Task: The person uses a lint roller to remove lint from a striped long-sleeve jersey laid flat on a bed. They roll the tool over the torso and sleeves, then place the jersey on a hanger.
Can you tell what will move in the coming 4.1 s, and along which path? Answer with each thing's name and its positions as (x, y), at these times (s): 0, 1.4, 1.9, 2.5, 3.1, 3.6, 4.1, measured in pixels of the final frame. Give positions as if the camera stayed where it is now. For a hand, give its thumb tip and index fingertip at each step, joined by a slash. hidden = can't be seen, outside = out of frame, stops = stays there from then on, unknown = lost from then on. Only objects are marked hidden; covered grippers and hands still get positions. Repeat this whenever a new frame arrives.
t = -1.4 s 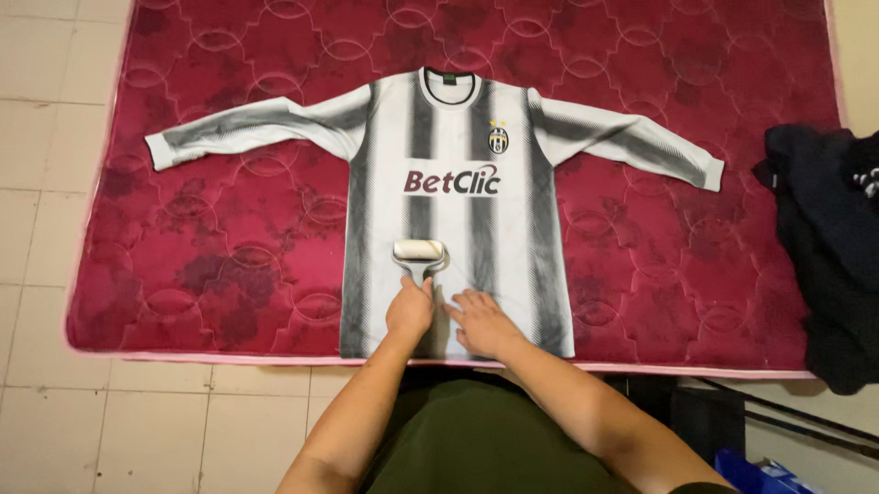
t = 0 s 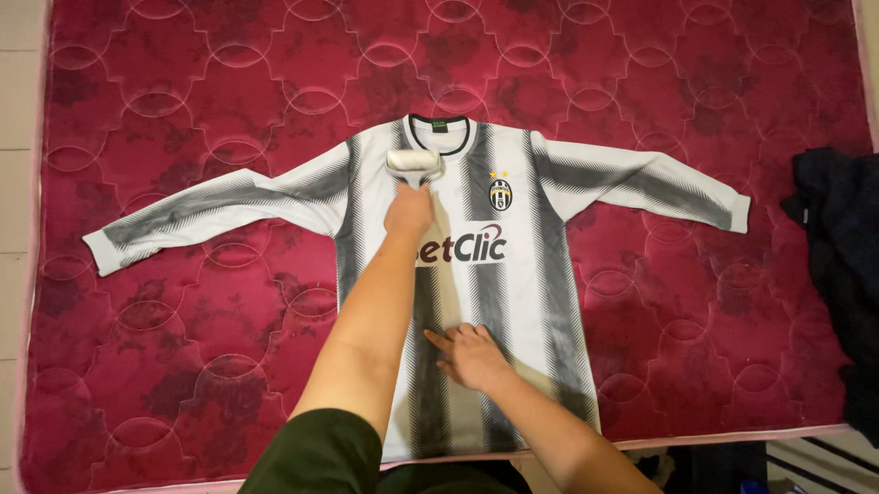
white lint roller: (413, 166) (418, 421) (443, 425) (453, 424) (484, 386) (464, 345) (458, 270)
left hand: (425, 185)/(409, 194) (429, 460)/(406, 463) (452, 465)/(431, 467) (457, 462)/(433, 461) (498, 418)/(473, 425) (478, 369)/(455, 379) (470, 291)/(449, 299)
right hand: (442, 366)/(429, 331) (540, 447)/(547, 402) (543, 447)/(542, 409) (551, 418)/(569, 385) (562, 360)/(573, 319) (527, 372)/(518, 334) (513, 388)/(494, 350)

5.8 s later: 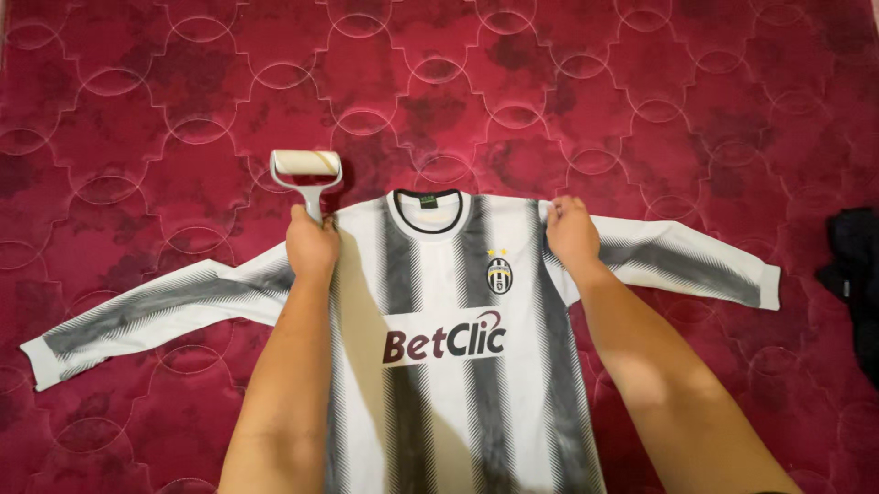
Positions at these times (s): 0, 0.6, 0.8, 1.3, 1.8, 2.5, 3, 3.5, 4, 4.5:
white lint roller: (306, 173) (310, 306) (336, 409) (389, 458) outside outside (483, 415) (467, 304) (467, 285) (471, 301)
striped long-sleeve jersey: (446, 368) (435, 383) stops
left hand: (328, 215)/(309, 218) (335, 344)/(321, 328) (363, 436)/(354, 420) (416, 475)/(399, 464) outside outside outside/(455, 491) outside outside/(479, 485) outside/(477, 477)
right hand: (550, 206)/(554, 206) (553, 317)/(559, 299) (532, 411)/(552, 370) outside/(549, 451) outside/(496, 480) outside (479, 441)/(498, 394) (464, 328)/(482, 287) (470, 325)/(487, 287) (590, 327)/(598, 305)

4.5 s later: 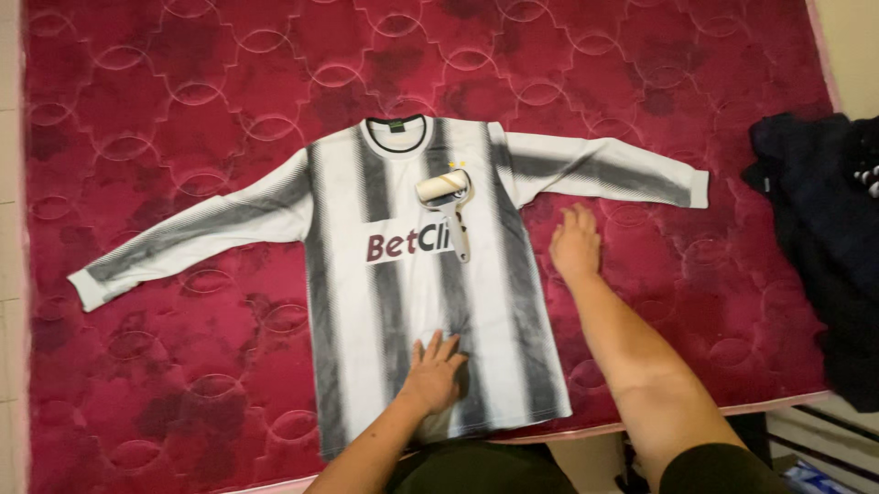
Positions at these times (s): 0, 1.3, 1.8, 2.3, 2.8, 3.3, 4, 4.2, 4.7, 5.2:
white lint roller: (445, 195) (445, 195) (445, 195) (445, 181) (450, 213) (463, 360) (478, 325) (492, 389) (503, 396) (500, 252)
left hand: (452, 389)/(462, 355) (557, 355)/(549, 305) (520, 346)/(508, 311) (503, 418)/(490, 370) (458, 420)/(454, 376) (454, 439)/(458, 395) (460, 421)/(460, 392) (460, 412)/(464, 388) (468, 409)/(479, 390) (501, 415)/(515, 385)
right hand: (557, 228)/(563, 209) (634, 245)/(653, 210) (521, 285)/(525, 258) (453, 252)/(457, 212) (443, 260)/(453, 216) (469, 415)/(474, 370) (485, 365)/(490, 327) (498, 435)/(503, 397) (506, 436)/(513, 398) (497, 285)/(505, 248)

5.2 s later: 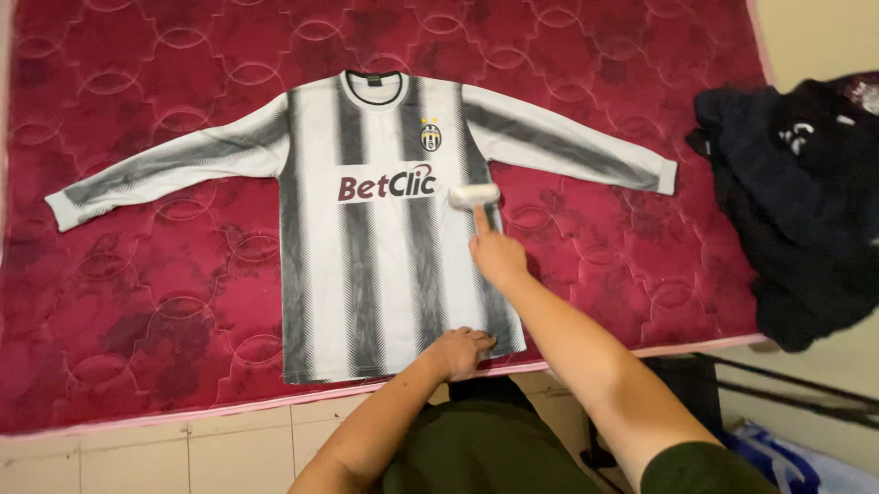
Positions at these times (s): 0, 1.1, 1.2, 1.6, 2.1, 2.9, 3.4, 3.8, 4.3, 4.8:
white lint roller: (475, 202) (498, 322) (499, 333) (470, 325) (453, 246) (438, 139) (426, 103) (436, 133) (456, 200) (484, 292)
left hand: (480, 366)/(493, 339) (453, 372)/(458, 346) (446, 374)/(449, 348) (433, 367)/(442, 342) (436, 361)/(445, 349) (441, 364)/(448, 362) (436, 364)/(441, 365) (446, 363)/(446, 362) (445, 363)/(448, 340) (408, 393)/(403, 348)
right hand: (474, 239)/(481, 205) (499, 377)/(506, 339) (501, 390)/(509, 350) (478, 374)/(486, 336) (454, 287)/(464, 253) (439, 177)/(449, 148) (426, 137)/(437, 108) (439, 182)/(452, 146) (459, 249)/(470, 216) (488, 345)/(501, 308)

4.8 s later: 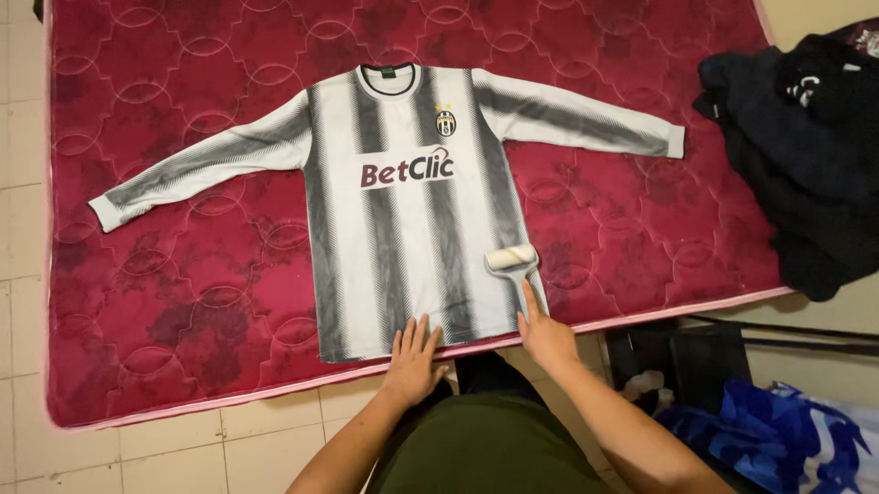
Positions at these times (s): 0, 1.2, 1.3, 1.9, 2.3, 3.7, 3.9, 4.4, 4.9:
white lint roller: (512, 263) (457, 258) (453, 243) (430, 159) (416, 114) (433, 253) (438, 283) (441, 321) (413, 227)
left hand: (446, 368)/(437, 325) (440, 363)/(432, 337) (437, 362)/(432, 338) (446, 363)/(449, 362) (449, 358)/(441, 363) (382, 346)/(382, 324) (382, 354)/(377, 324) (377, 346)/(373, 326) (376, 357)/(384, 324)
right hand: (519, 317)/(529, 279) (458, 307)/(468, 268) (456, 288)/(464, 251) (434, 198)/(439, 165) (423, 152)/(430, 121) (438, 306)/(447, 269) (445, 337)/(452, 298) (456, 376)/(457, 335) (415, 269)/(424, 236)

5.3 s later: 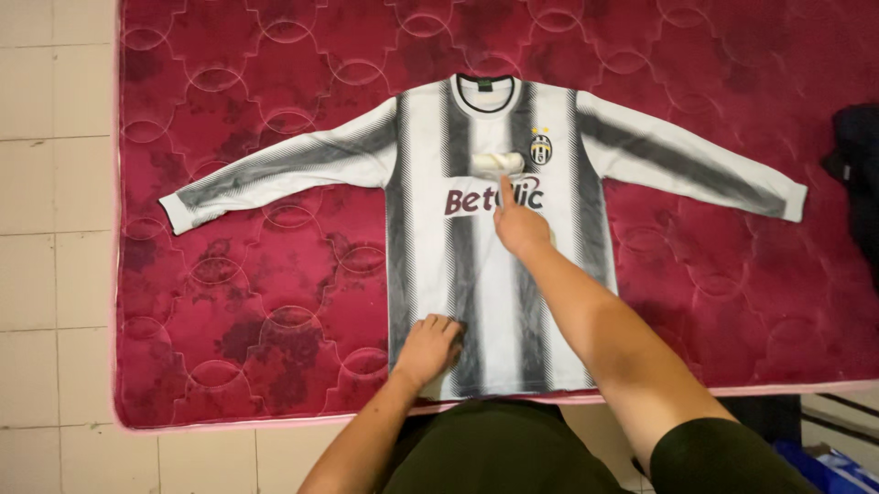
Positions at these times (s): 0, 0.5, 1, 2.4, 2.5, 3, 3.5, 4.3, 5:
white lint roller: (497, 167) (501, 126) (524, 252) (467, 239) (467, 218) (460, 171) (467, 167) (479, 218) (554, 323)
left hand: (459, 350)/(459, 328) (465, 353)/(449, 305) (479, 384)/(495, 359) (426, 367)/(433, 339) (420, 367)/(433, 338) (412, 247)/(419, 238) (436, 170)/(438, 145) (438, 329)/(425, 289) (429, 398)/(426, 352)
right hand: (497, 212)/(508, 176) (501, 168)/(512, 132) (524, 307)/(546, 274) (468, 281)/(483, 247) (468, 260)/(482, 227) (459, 216)/(474, 181) (469, 218)/(484, 183) (479, 270)/(494, 234) (558, 380)/(577, 354)

